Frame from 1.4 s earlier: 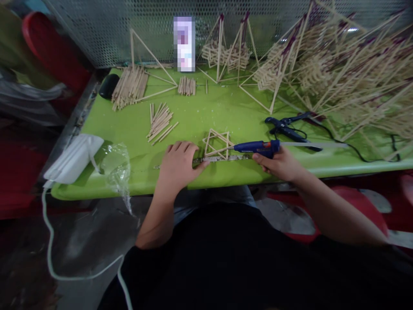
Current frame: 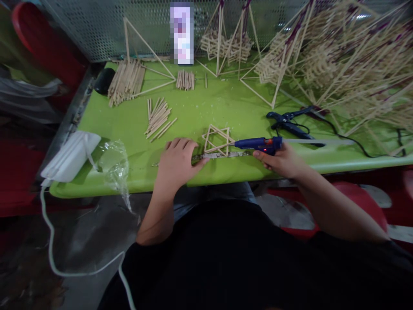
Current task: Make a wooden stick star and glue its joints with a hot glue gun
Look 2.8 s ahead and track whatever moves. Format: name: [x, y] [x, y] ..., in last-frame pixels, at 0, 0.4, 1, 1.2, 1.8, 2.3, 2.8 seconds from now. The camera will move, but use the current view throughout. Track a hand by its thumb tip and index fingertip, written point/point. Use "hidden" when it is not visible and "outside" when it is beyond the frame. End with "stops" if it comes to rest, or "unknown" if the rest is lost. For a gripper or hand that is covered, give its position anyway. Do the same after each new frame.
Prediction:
blue hot glue gun: [261, 144] [260, 144] [270, 149] [260, 152] [255, 150] stops
left hand: [206, 158]/[199, 148] [206, 158]/[198, 149] [206, 158]/[198, 149] [205, 158]/[199, 149] [206, 158]/[199, 149] [206, 157]/[198, 149] [197, 153]/[196, 145]
right hand: [251, 152]/[260, 159] [251, 152]/[259, 158] [257, 157]/[248, 156] [250, 162]/[244, 160] [245, 161]/[247, 164] stops

